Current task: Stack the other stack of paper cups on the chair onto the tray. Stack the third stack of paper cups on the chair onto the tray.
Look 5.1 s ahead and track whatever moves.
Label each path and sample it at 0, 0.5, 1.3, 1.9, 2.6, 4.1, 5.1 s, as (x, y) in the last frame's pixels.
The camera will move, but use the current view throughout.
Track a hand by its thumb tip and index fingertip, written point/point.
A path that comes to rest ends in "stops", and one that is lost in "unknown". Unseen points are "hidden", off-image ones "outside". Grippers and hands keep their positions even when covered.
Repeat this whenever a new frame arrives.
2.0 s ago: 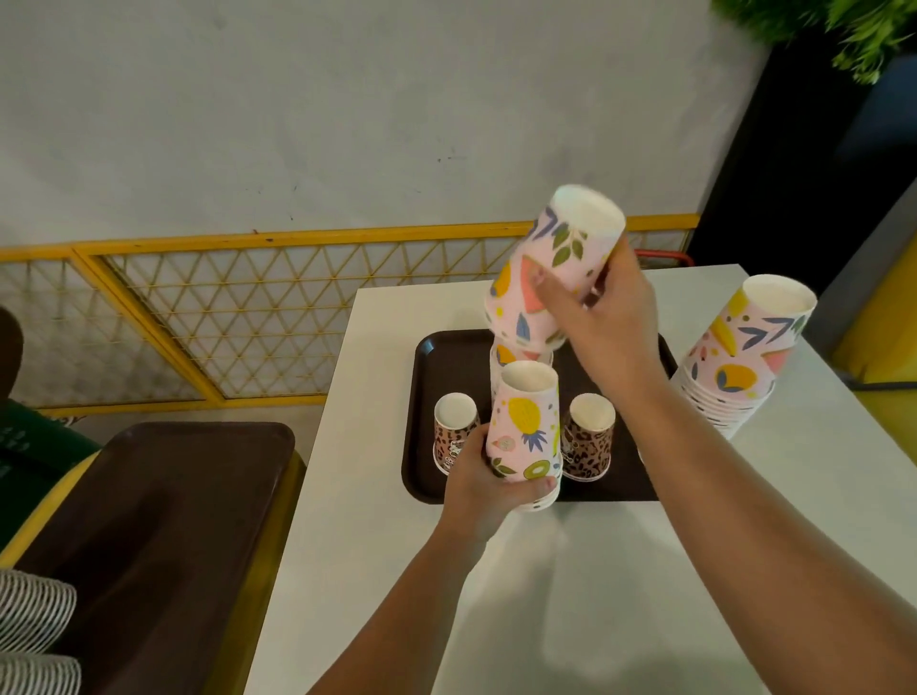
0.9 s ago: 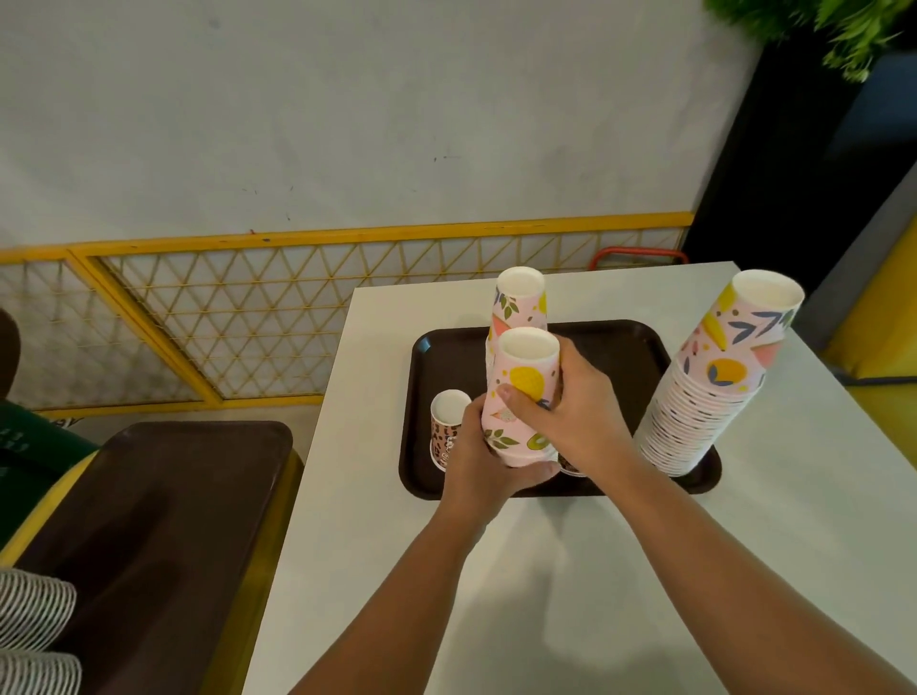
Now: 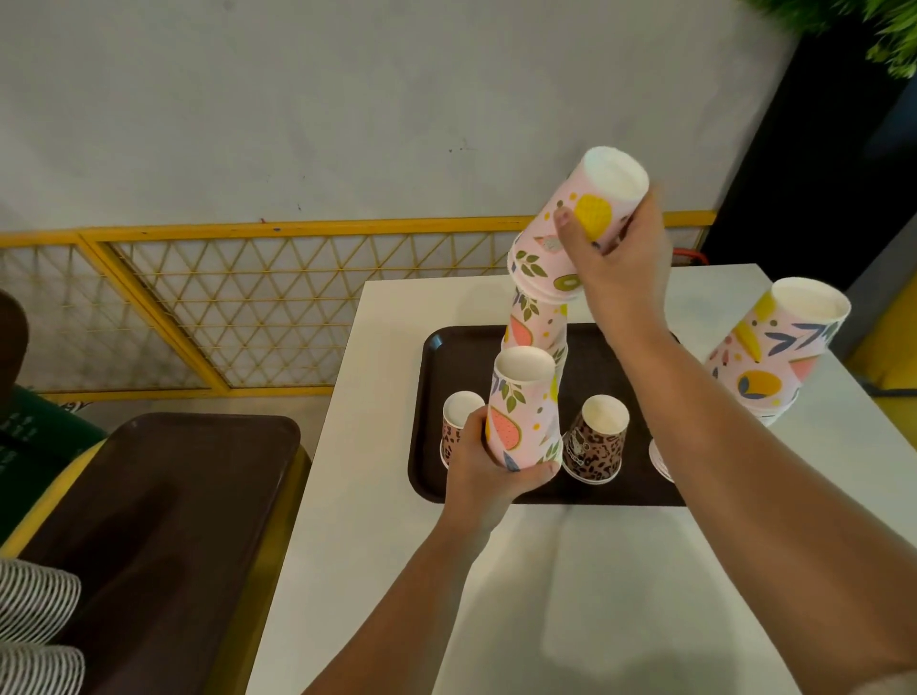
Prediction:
stack of pink fruit-print paper cups: (523, 411) (526, 407) (596, 205) (545, 288) stops
pink fruit-print paper cups: (577, 225) (543, 310) (543, 310) hidden hidden hidden hidden
stack of leopard-print paper cups: (39, 671) (39, 671) (39, 671) (39, 671) (39, 671) outside outside
left hand: (556, 464)/(512, 406) (564, 461)/(518, 407) (494, 275)/(474, 255) (516, 283)/(523, 285) (478, 314)/(481, 312) outside outside
right hand: (558, 210)/(603, 186) (524, 349)/(568, 284) (548, 239)/(607, 190) (512, 310)/(555, 278) (518, 309)/(580, 250) outside outside

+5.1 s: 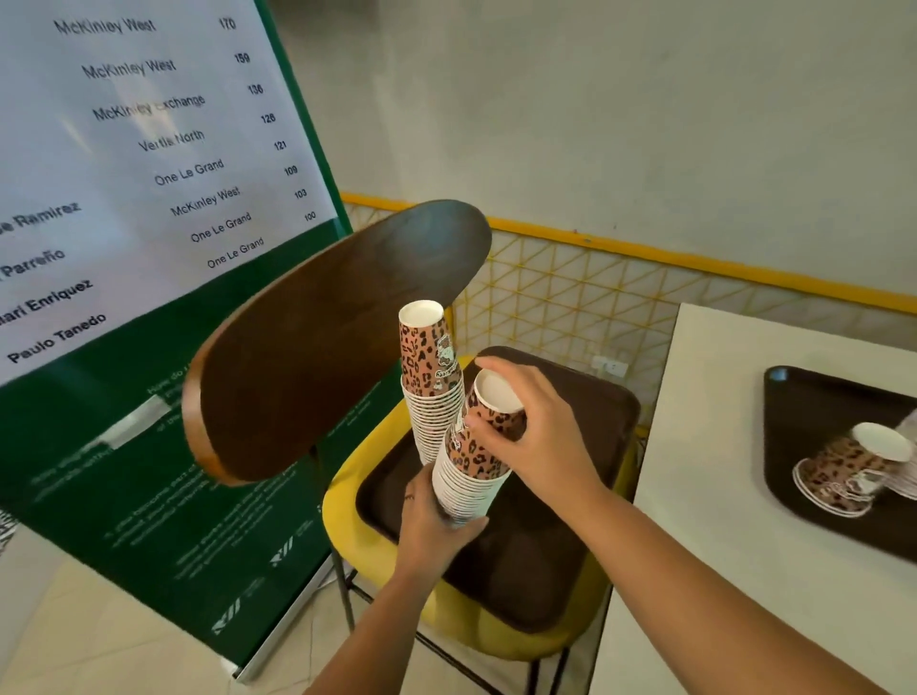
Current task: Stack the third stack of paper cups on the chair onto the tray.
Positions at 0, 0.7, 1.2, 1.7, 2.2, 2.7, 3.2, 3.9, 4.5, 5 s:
stack of leopard-print paper cups: (476, 447) (558, 424) (812, 483) outside outside outside outside outside outside outside
left hand: (491, 520)/(440, 455) (560, 518)/(512, 437) (789, 605)/(721, 497) outside outside outside outside outside outside outside
right hand: (467, 414)/(474, 355) (546, 391)/(593, 307) (823, 406)/(863, 338) outside outside outside outside outside outside outside

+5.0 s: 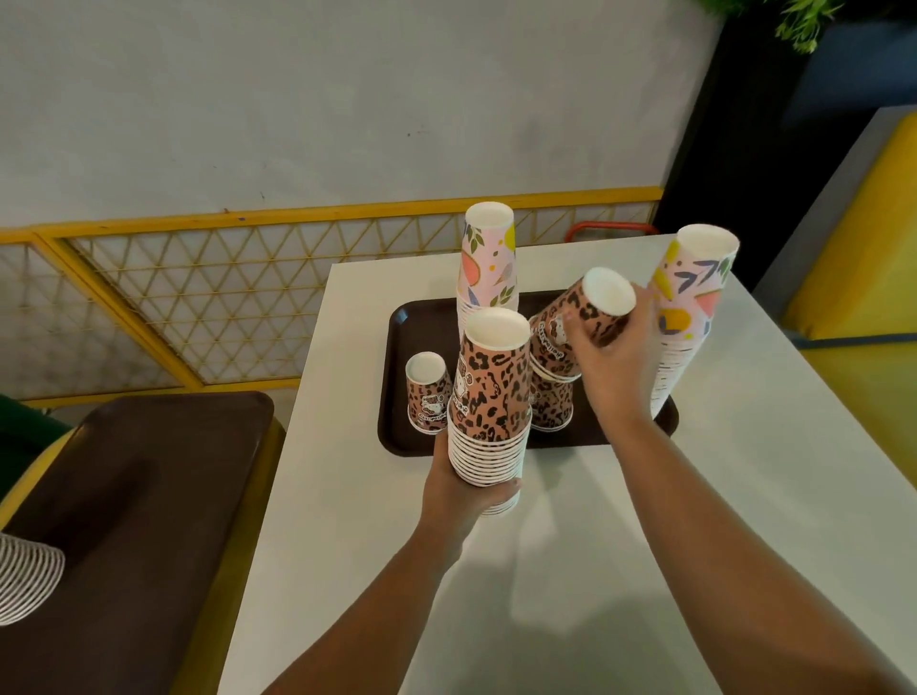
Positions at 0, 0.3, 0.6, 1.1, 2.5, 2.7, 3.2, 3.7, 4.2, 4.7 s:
stack of leopard-print paper cups: (490, 413) (485, 408) (495, 403) (514, 417) (497, 410) (497, 409) (507, 421) (504, 436) (503, 418) (506, 419)
leopard-print paper cups: (577, 324) (556, 364) (548, 377) hidden hidden hidden hidden hidden hidden hidden
leopard-print paper cups: (491, 375) (487, 372) (497, 365) (522, 359) (566, 331) (555, 362) hidden hidden hidden hidden
leopard-print paper cups: hidden hidden hidden hidden (500, 379) (500, 377) (513, 378) (543, 322) (572, 314) (555, 375)
left hand: (528, 491)/(475, 420) (518, 486)/(469, 418) (529, 482)/(479, 412) (544, 489)/(500, 416) (532, 478)/(482, 412) (535, 478)/(483, 410) (543, 488)/(496, 418) stops
right hand: (568, 307)/(617, 281) (540, 361)/(580, 323) (546, 303)/(555, 282) (503, 341)/(529, 293) (547, 320)/(589, 290) (538, 340)/(578, 303) (488, 368)/(513, 310) (536, 293)/(560, 263) (556, 299)/(598, 268) (502, 351)/(527, 300)

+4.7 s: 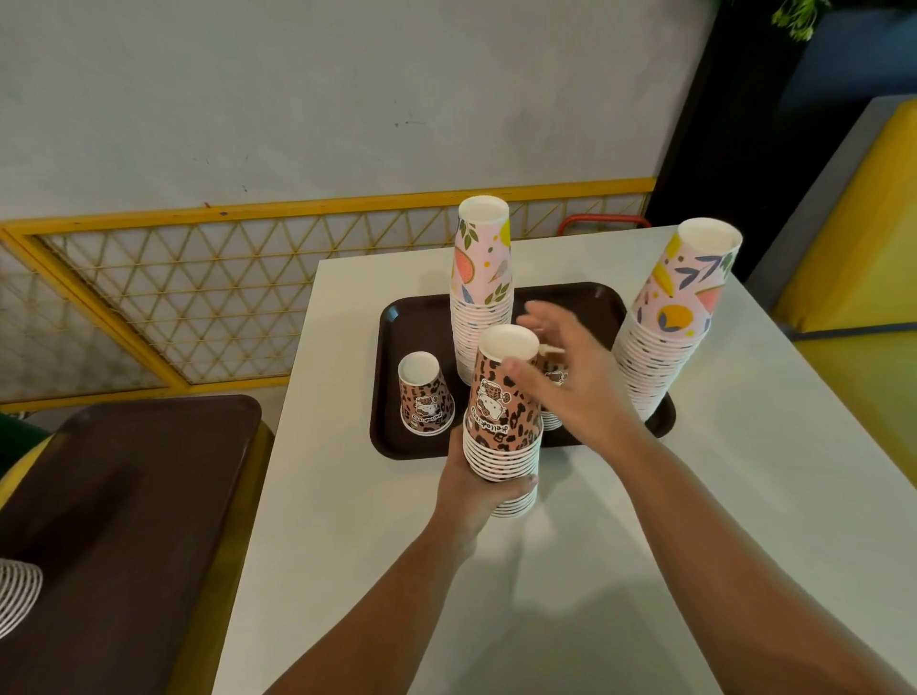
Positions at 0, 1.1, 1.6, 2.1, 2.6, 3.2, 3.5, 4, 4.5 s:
stack of leopard-print paper cups: (503, 421) (501, 428) (503, 425) (503, 424) (498, 446) (494, 428) stops
leopard-print paper cups: (504, 387) (575, 290) (554, 353) (554, 353) hidden hidden hidden hidden hidden
leopard-print paper cups: hidden (500, 402) (503, 399) (504, 395) (531, 329) (564, 320) (554, 347) stops
leopard-print paper cups: hidden hidden hidden hidden hidden (494, 410) (497, 408) (501, 399) (571, 277)
right hand: (500, 354)/(524, 300) (567, 269)/(616, 238) (545, 307)/(573, 273) (479, 388)/(506, 328) (520, 305)/(554, 260) (544, 309)/(589, 268) (520, 321)/(554, 278) (478, 391)/(501, 333) (564, 253)/(603, 214)

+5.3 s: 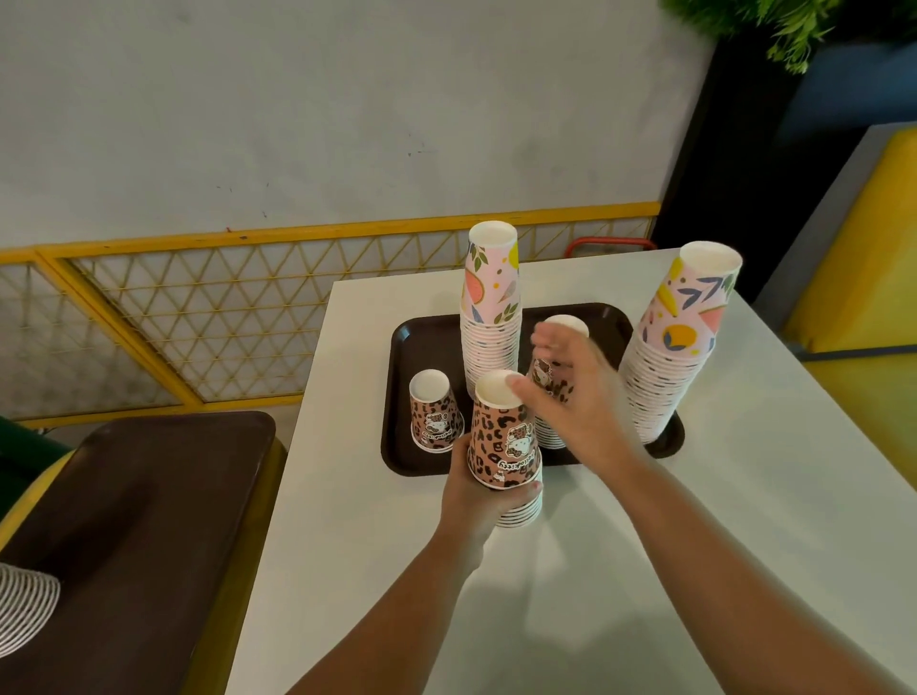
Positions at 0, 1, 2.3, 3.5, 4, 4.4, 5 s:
stack of leopard-print paper cups: (504, 446) (510, 472) (505, 438) (508, 438) (510, 432) (518, 460) (513, 433)
leopard-print paper cups: (503, 428) (521, 377) (562, 356) hidden hidden hidden hidden
leopard-print paper cups: hidden hidden (505, 435) (566, 378) stops
leopard-print paper cups: hidden hidden hidden (508, 435) (509, 435) (523, 378) (569, 310)
right hand: (506, 374)/(534, 322) (506, 373)/(533, 322) (470, 438)/(506, 370) (536, 321)/(595, 261) (479, 440)/(514, 364) (499, 370)/(533, 312) (536, 314)/(591, 259)

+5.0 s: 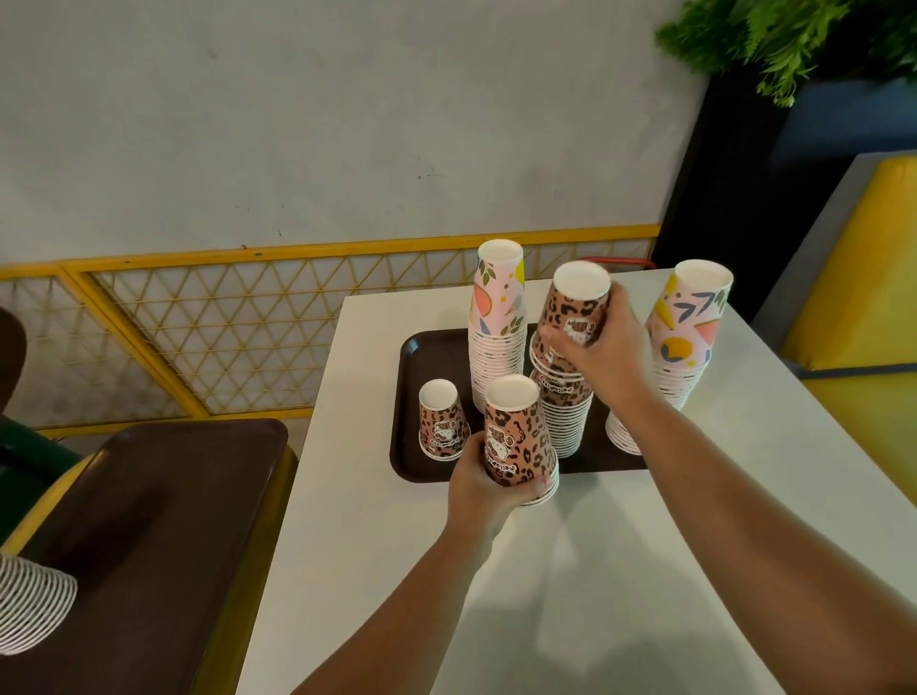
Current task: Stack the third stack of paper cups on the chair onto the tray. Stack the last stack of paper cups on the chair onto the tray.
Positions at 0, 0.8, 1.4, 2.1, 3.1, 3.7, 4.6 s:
stack of leopard-print paper cups: (519, 438) (524, 427) (526, 459) (519, 414) (589, 288) (582, 321) (543, 359)
leopard-print paper cups: (572, 317) (585, 342) (585, 342) hidden hidden hidden hidden
leopard-print paper cups: (517, 430) (524, 412) (537, 372) (582, 353) (582, 353) hidden hidden
left hand: (551, 489)/(506, 434) (561, 489)/(518, 420) (565, 486)/(515, 426) (546, 471)/(499, 416) (536, 295)/(542, 290) (551, 330)/(551, 314) (84, 500)/(25, 489)
right hand: (541, 325)/(592, 274) (494, 434)/(530, 364) (510, 385)/(541, 324) (543, 318)/(607, 259) (550, 305)/(596, 260) (544, 358)/(587, 301) (178, 463)/(170, 424)

